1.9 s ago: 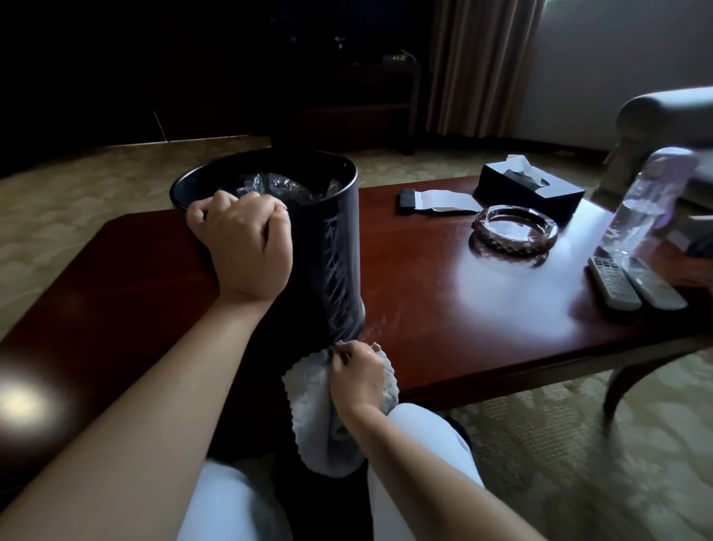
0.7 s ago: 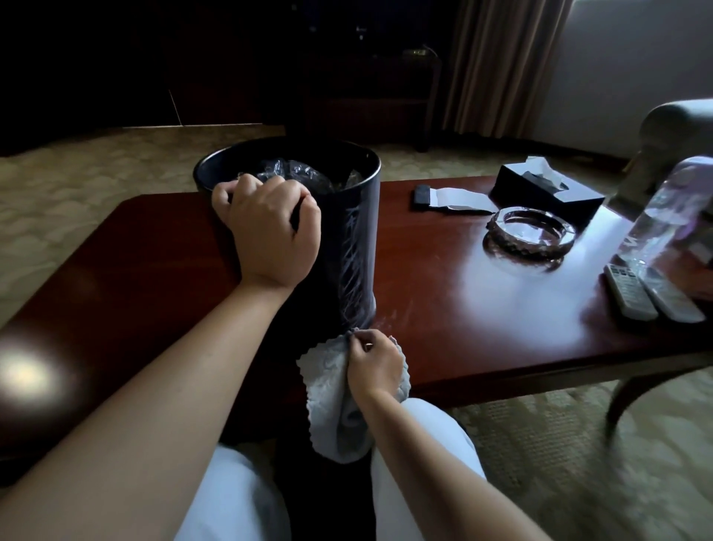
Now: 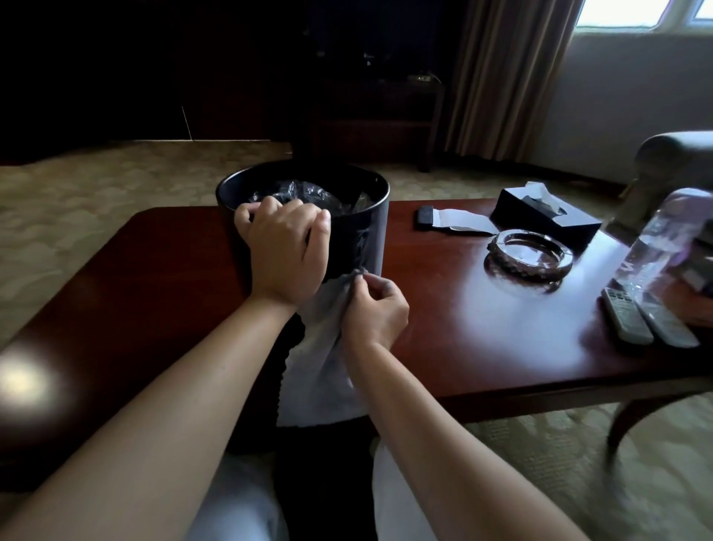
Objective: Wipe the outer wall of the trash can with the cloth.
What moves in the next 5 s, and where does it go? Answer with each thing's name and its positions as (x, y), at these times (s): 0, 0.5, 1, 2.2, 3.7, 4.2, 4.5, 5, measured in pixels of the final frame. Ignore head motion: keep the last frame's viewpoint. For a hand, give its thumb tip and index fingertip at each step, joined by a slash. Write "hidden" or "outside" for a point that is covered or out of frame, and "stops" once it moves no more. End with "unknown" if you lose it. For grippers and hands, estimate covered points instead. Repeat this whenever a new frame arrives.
black trash can: (317, 262) (319, 260) (315, 259) (320, 261) (306, 266) stops
grey cloth with scalloped edges: (328, 351) (334, 351) (349, 295) (330, 383) (319, 409) (322, 401) (330, 398) (330, 399)
left hand: (314, 206)/(311, 238) (315, 206)/(313, 238) (318, 205)/(315, 235) (315, 207)/(307, 239) (281, 210)/(268, 239) stops
right hand: (362, 273)/(358, 274) (361, 282)/(357, 278) (374, 219)/(371, 215) (344, 333)/(346, 323) (333, 360)/(331, 359) (343, 350)/(340, 349) (355, 345)/(352, 339) (319, 379)/(340, 362)

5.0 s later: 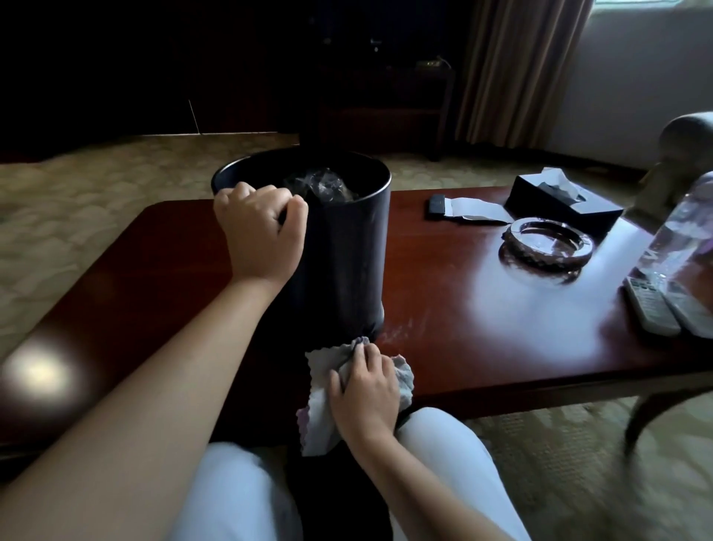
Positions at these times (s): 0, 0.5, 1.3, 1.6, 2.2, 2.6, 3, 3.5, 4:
black trash can: (316, 257) (313, 257) (312, 252) (313, 247) (310, 247) (304, 250) (298, 246) (298, 250) (306, 250)
grey cloth with scalloped edges: (343, 393) (365, 346) (339, 332) (362, 296) (360, 287) (368, 266) (364, 346) (381, 260) (372, 263)
left hand: (290, 196)/(282, 229) (291, 193)/(282, 231) (292, 197)/(280, 230) (292, 197)/(281, 230) (294, 199)/(279, 229) (288, 202)/(270, 232) (259, 195)/(245, 222) (334, 187)/(328, 223) (297, 196)/(276, 233)
right hand: (332, 373)/(353, 356) (411, 331)/(416, 327) (381, 283)/(384, 283) (387, 247)/(386, 245) (400, 232)/(396, 233) (388, 204)/(404, 195) (378, 305)/(377, 301) (376, 204)/(390, 186) (383, 210)/(396, 186)

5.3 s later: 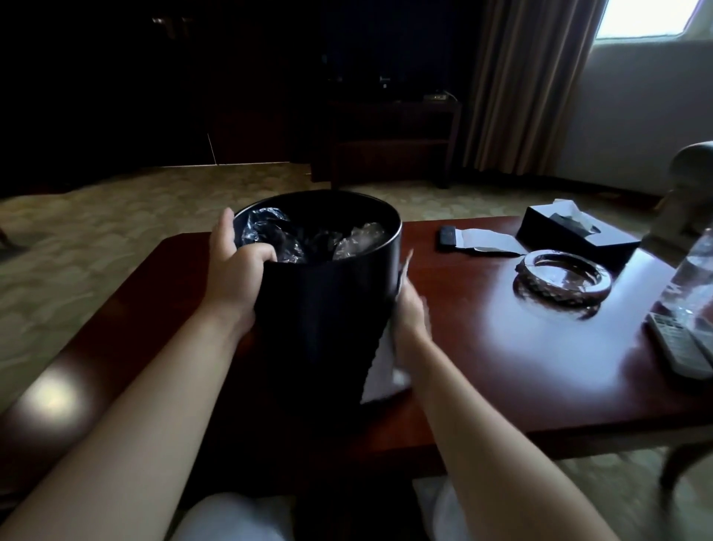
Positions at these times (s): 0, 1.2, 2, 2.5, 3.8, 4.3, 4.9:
black trash can: (323, 299) (341, 293) (358, 298) (352, 288) (353, 294) (353, 307) (353, 307)
grey cloth with scalloped edges: (388, 348) (393, 369) (412, 307) (382, 316) (379, 363) (390, 358) (403, 360)
left hand: (271, 256)/(229, 207) (276, 250)/(267, 217) (286, 246)/(289, 238) (290, 245)/(295, 222) (291, 238)/(293, 220) (385, 383)/(364, 376) (362, 317)/(343, 318)
right hand: (394, 270)/(383, 267) (425, 307)/(416, 312) (415, 256)/(445, 228) (446, 230)/(447, 227) (423, 307)/(432, 291) (427, 309)/(432, 312) (496, 279)/(497, 282)

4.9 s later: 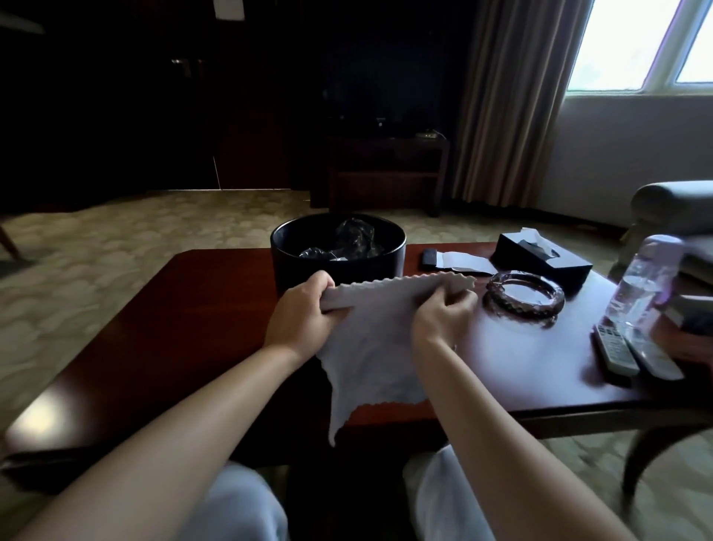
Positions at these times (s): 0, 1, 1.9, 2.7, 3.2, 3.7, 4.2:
grey cloth with scalloped edges: (377, 341) (364, 308) (350, 336) (337, 316) (340, 323) (339, 332) (335, 353)
left hand: (346, 307)/(331, 305) (339, 269)/(357, 243) (320, 307)/(288, 306) (289, 275)/(260, 267) (295, 280)/(267, 276) (293, 298)/(267, 293) (283, 330)/(265, 328)
right hand: (448, 283)/(450, 285) (397, 251)/(415, 234) (390, 295)/(399, 286) (377, 270)/(393, 247) (373, 283)/(391, 263) (375, 310)/(393, 292) (362, 335)/(386, 317)

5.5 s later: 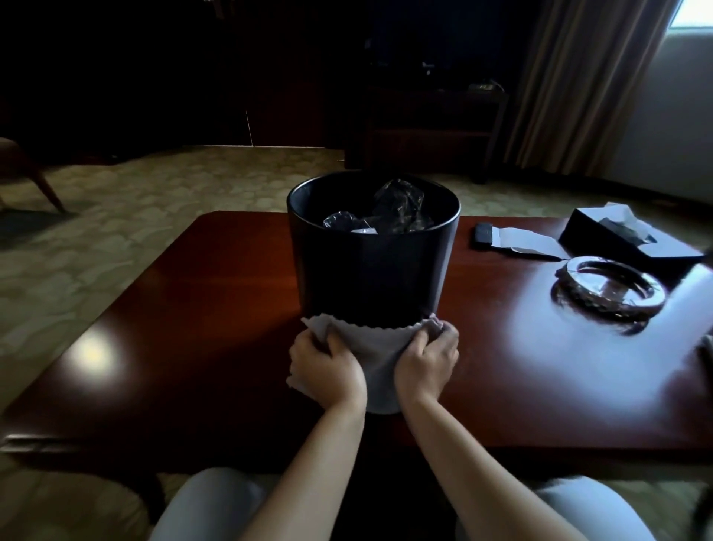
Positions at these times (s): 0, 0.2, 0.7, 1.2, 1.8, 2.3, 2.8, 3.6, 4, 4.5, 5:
black trash can: (371, 273) (373, 275) (373, 273) (370, 266) (356, 269) (357, 271) (356, 275) (338, 281) (338, 278) (342, 273) (338, 268)
grey cloth with scalloped edges: (374, 359) (383, 306) (391, 301) (409, 319) (406, 280) (393, 283) (402, 274) (310, 281) (362, 358) (354, 338) (354, 299)
left hand: (326, 327)/(322, 326) (322, 265)/(315, 269) (334, 263)/(328, 271) (381, 286)/(372, 293) (372, 249)/(363, 259) (360, 257)/(353, 270) (384, 227)/(370, 247) (277, 202)/(274, 224) (338, 325)/(332, 328) (302, 309)/(294, 313) (300, 273)/(303, 283)
right hand: (427, 328)/(435, 319) (455, 246)/(459, 249) (473, 249)/(477, 249) (461, 258)/(461, 257) (468, 216)/(464, 213) (432, 203)/(425, 214) (418, 207)/(425, 216) (360, 217)/(361, 231) (422, 289)/(416, 300) (417, 305)/(423, 302) (421, 248)/(425, 231)

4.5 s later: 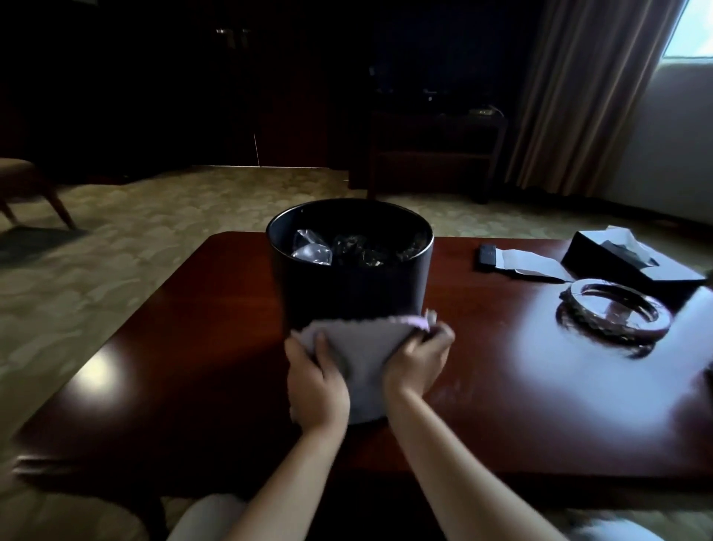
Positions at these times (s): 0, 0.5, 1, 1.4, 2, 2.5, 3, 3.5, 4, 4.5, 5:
grey cloth with scalloped edges: (363, 361) (364, 323) (377, 322) (396, 343) (373, 398) (368, 408) (369, 411) (392, 406) (373, 394) (396, 361) (434, 299)
left hand: (313, 333)/(305, 335) (312, 298)/(315, 308) (330, 299)/(334, 299) (379, 319)/(386, 327) (337, 390)/(332, 394) (337, 397)/(331, 403) (336, 401)/(332, 406) (362, 408)/(358, 413) (346, 359)/(340, 370) (396, 292)/(382, 306) (405, 257)/(392, 260)
right hand: (424, 329)/(430, 325) (428, 273)/(432, 257) (423, 258)/(434, 239) (392, 314)/(411, 290) (401, 354)/(414, 331) (399, 374)/(409, 358) (399, 378)/(404, 364) (422, 380)/(443, 363) (412, 359)/(411, 357) (429, 341)/(422, 342) (407, 272)/(422, 252)

